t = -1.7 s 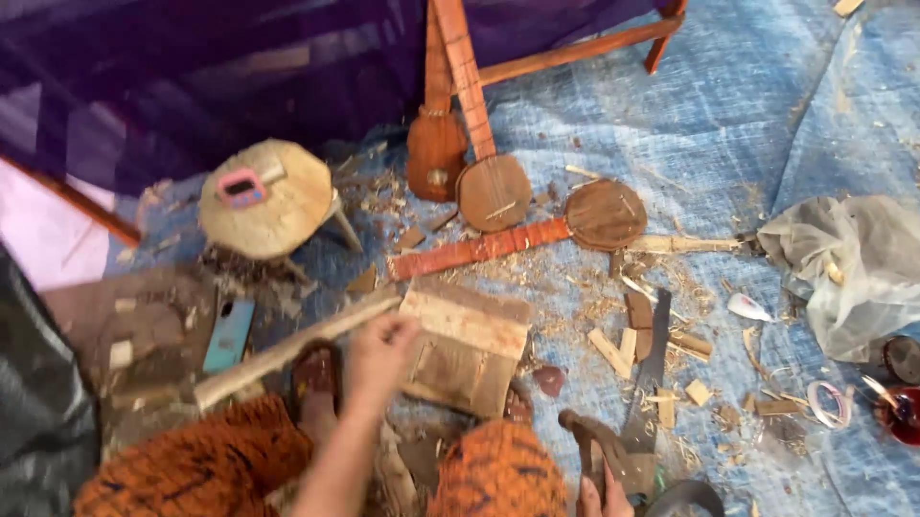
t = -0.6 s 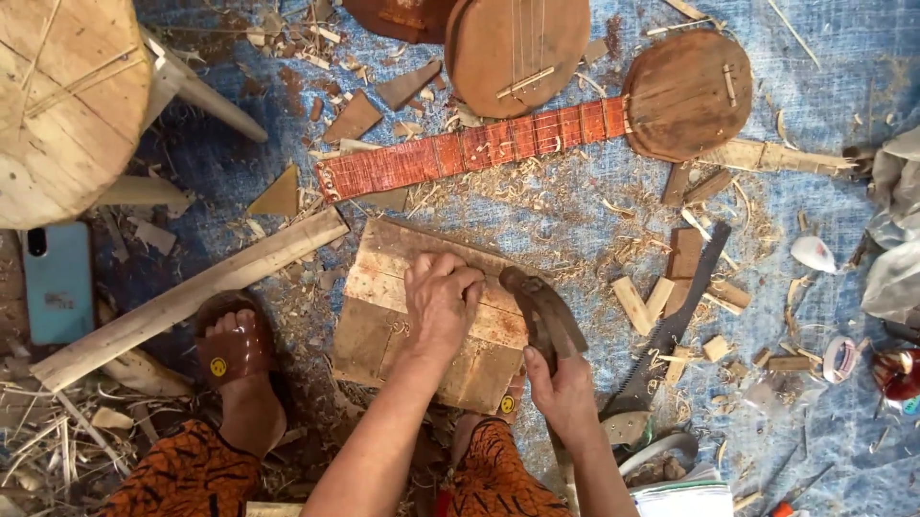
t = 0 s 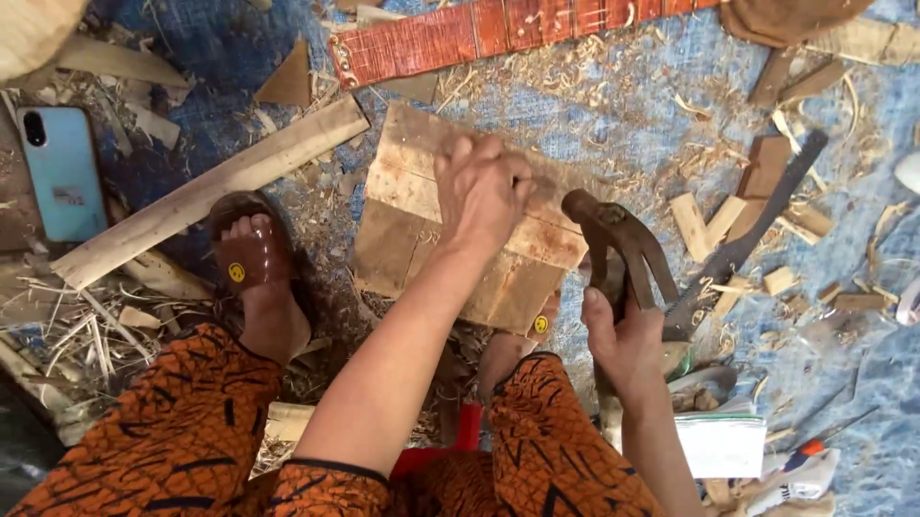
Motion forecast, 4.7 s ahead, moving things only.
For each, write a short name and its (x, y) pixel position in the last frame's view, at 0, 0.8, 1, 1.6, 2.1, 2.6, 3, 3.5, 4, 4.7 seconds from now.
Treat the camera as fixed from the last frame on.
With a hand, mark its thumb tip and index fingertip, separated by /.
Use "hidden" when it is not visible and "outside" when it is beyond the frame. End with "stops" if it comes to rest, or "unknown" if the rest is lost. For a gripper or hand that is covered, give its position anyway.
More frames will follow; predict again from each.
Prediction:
claw hammer with wooden handle: (612, 294) (591, 265) (592, 261) (607, 260) (605, 253) (609, 257) (597, 260) (635, 281) (617, 277) (609, 274)
left hand: (526, 182)/(523, 190) (529, 191)/(527, 195) (526, 189)/(526, 193) (530, 188)/(530, 194) (532, 187)/(531, 192) (538, 180)/(531, 189) (538, 178)/(530, 187) (576, 185)/(551, 174) (540, 204)/(546, 187) (523, 183)/(525, 189)
right hand: (576, 285)/(587, 282) (564, 261)/(586, 242) (569, 264)/(587, 248) (567, 252)/(581, 249) (570, 250)/(592, 243) (586, 261)/(594, 253) (574, 263)/(582, 256) (617, 280)/(645, 248) (598, 280)/(611, 255) (586, 278)/(607, 243)

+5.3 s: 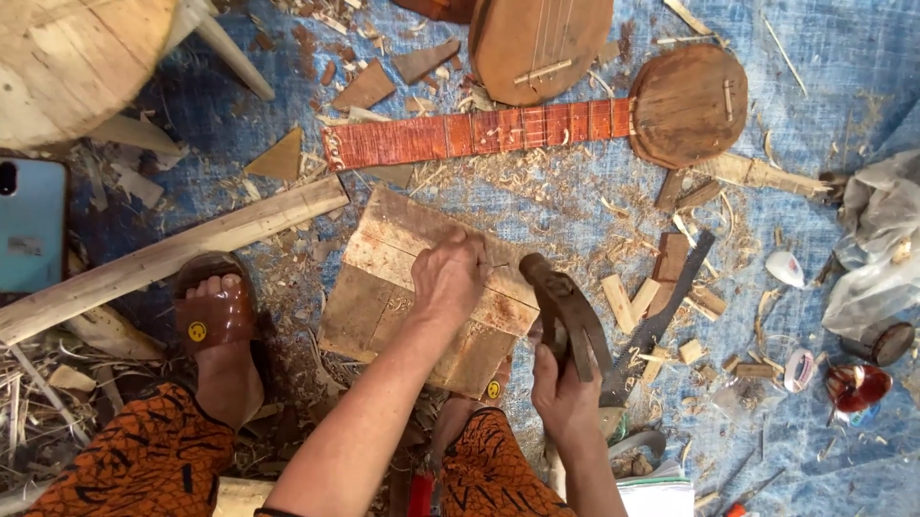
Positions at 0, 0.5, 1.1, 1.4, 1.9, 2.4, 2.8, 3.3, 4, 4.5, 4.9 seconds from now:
claw hammer with wooden handle: (563, 345) (565, 342) (536, 326) (575, 342) (564, 341) (547, 345) (547, 340) (536, 329) (552, 339) (546, 333) (547, 330)
left hand: (470, 254)/(480, 250) (464, 257)/(480, 259) (461, 266)/(485, 248) (469, 260)/(486, 262) (477, 256)/(485, 257) (483, 250)/(494, 248) (484, 254)/(488, 256) (483, 269)/(486, 269) (485, 270)/(488, 269) (493, 271)/(497, 261) (491, 276)/(489, 281)
right hand: (541, 337)/(543, 294) (541, 339)/(550, 322) (521, 342)/(529, 328) (564, 349)/(580, 317) (548, 346)/(548, 374) (533, 352)/(545, 324) (531, 348)/(541, 327) (515, 336)/(531, 300) (532, 345)/(550, 313) (526, 339)/(540, 320) (531, 339)/(546, 309)

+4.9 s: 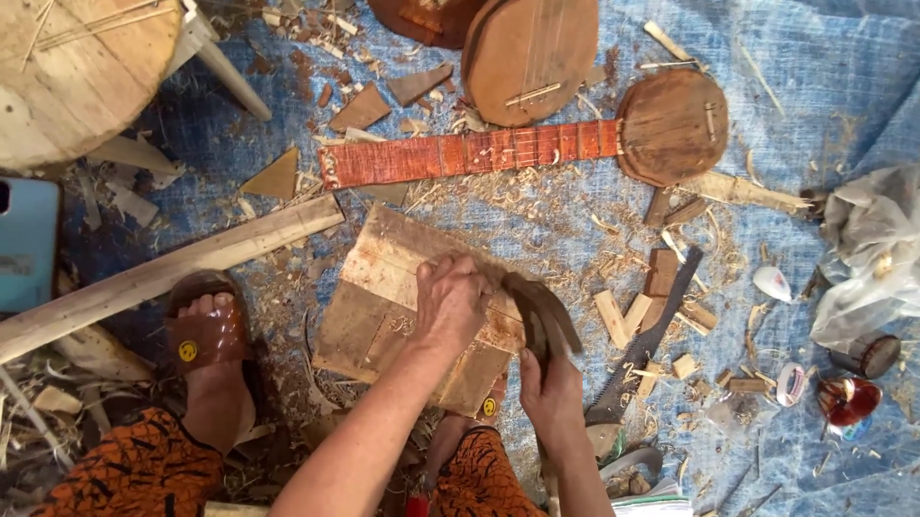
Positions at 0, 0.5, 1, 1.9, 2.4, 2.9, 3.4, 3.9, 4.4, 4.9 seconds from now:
claw hammer with wooden handle: (542, 345) (551, 356) (536, 348) (564, 370) (537, 342) (545, 357) (546, 355) (554, 365) (543, 365) (538, 353)
left hand: (486, 293)/(484, 297) (473, 289)/(478, 298) (467, 283)/(479, 281) (474, 286)/(476, 296) (477, 291)/(475, 288) (476, 294)/(468, 299) (468, 291)/(473, 286) (483, 281)/(494, 277) (462, 281)/(469, 272) (464, 277)/(466, 276)
right hand: (526, 354)/(540, 324) (530, 369)/(543, 345) (518, 344)/(514, 307) (539, 376)/(546, 356) (527, 370)/(542, 347) (532, 367)/(549, 332) (534, 364)/(547, 337) (540, 374)/(556, 352) (525, 369)/(547, 335) (519, 361)/(541, 330)

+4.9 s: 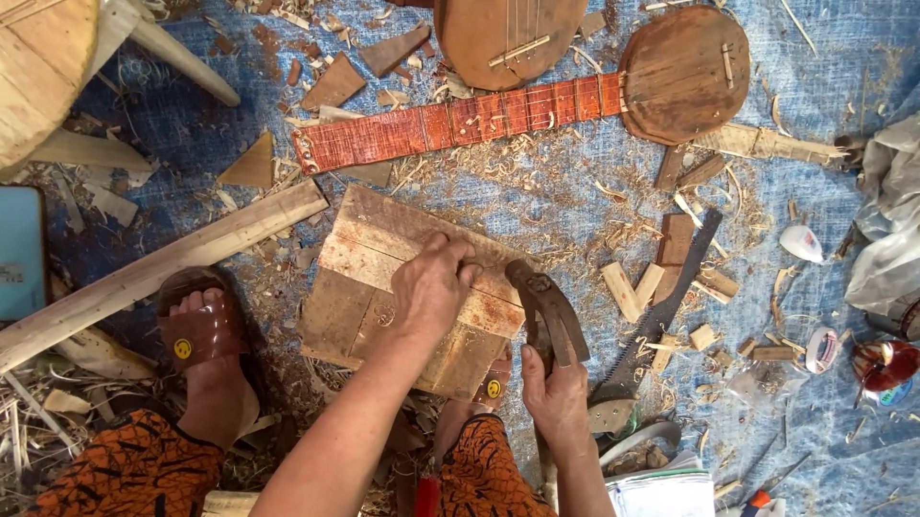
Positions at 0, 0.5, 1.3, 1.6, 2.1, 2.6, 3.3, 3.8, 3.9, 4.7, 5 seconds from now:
claw hammer with wooden handle: (546, 339) (526, 320) (607, 339) (548, 337) (532, 352) (538, 379) stops
curved billhook knife: (632, 441) (632, 441) (632, 441) (632, 441) (632, 441) (616, 469) (577, 462) (562, 442) stops
left hand: (468, 260)/(469, 260) (463, 254)/(463, 269) (491, 266)/(507, 262) (517, 287)/(521, 280) (492, 380)/(502, 373) (463, 407)/(470, 398) (466, 400)/(468, 390) (466, 398)/(471, 388) (464, 397)/(470, 387) (457, 396)/(467, 386) (470, 399)/(477, 387)
right hand: (526, 348)/(550, 314) (513, 334)/(525, 323) (595, 350)/(621, 318) (538, 355)/(565, 327) (502, 383)/(497, 388) (656, 403)/(655, 394) (568, 412)/(565, 411) (640, 434)/(656, 419) (639, 428)/(651, 410) (628, 424)/(624, 421) (622, 385)/(627, 368)

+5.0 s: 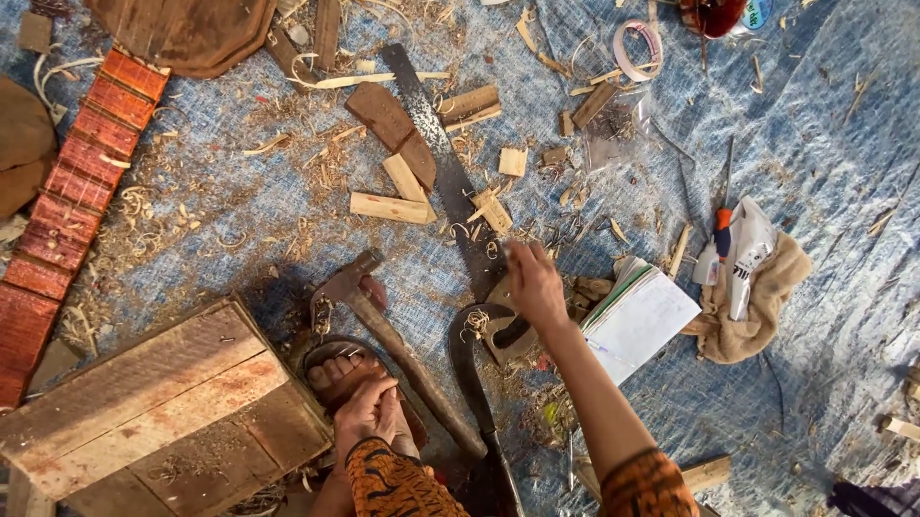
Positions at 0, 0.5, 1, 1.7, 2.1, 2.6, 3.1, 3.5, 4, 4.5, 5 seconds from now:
left hand: (393, 398)/(394, 381) (395, 395)/(397, 380) (391, 397)/(391, 382) (391, 395)/(391, 379) (393, 397)/(392, 381) (390, 401)/(389, 384) (392, 394)/(395, 386) (385, 430)/(387, 421) (388, 395)/(388, 379) stops
right hand: (515, 263)/(506, 246) (529, 242)/(521, 239) (461, 224)/(457, 228) (543, 222)/(540, 229) (549, 234)/(541, 230) (549, 309)/(545, 301) (575, 279)/(577, 245) (605, 250)/(605, 222) (587, 227)/(580, 193) (590, 209)/(581, 202) (586, 244)/(592, 220)

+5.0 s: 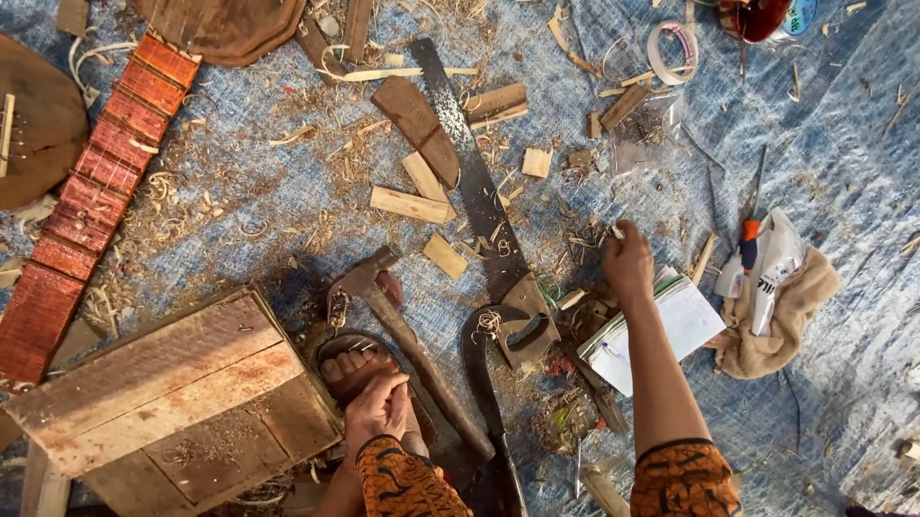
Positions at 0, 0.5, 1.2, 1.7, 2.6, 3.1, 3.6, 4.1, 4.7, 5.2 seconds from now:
claw hammer with wooden handle: (413, 352) (413, 352) (413, 352) (413, 352) (413, 352) (416, 341) (416, 368) (346, 391) (298, 402) (285, 389)
left hand: (405, 392)/(405, 375) (407, 394)/(407, 378) (405, 394)/(406, 379) (407, 394)/(408, 378) (217, 381)/(204, 374) (258, 356)/(253, 345) (252, 355)/(254, 347) (254, 347)/(256, 345) (258, 347)/(259, 345) (257, 341)/(261, 335)
right hand: (612, 245)/(619, 221) (597, 226)/(596, 219) (578, 241)/(589, 234) (593, 249)/(579, 246) (452, 357)/(445, 325) (445, 328)/(437, 281) (466, 361)/(447, 315) (403, 378)/(405, 322) (374, 382)/(378, 354) (355, 371)/(352, 318)

